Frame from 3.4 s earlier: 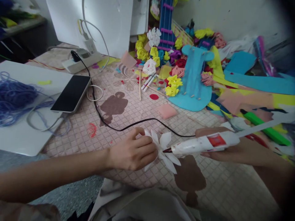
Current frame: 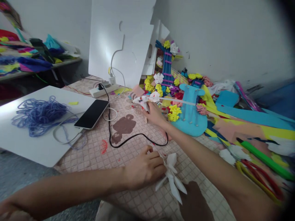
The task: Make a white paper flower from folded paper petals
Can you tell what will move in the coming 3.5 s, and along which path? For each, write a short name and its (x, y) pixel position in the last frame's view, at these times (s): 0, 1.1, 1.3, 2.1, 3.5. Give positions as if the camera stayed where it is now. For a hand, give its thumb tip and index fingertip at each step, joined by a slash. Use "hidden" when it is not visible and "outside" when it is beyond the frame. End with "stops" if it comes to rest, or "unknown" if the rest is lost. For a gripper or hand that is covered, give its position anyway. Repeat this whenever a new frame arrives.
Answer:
white paper flower: (170, 174) (170, 172) (170, 172) (170, 171) (176, 168)
left hand: (166, 171)/(162, 172) (167, 173)/(164, 172) (167, 173)/(166, 171) (168, 170)/(167, 165) (168, 169)/(165, 168)
right hand: (143, 110)/(143, 106) (176, 174)/(178, 173) (177, 175)/(177, 176) (176, 176)/(176, 176) (203, 149)/(201, 147)

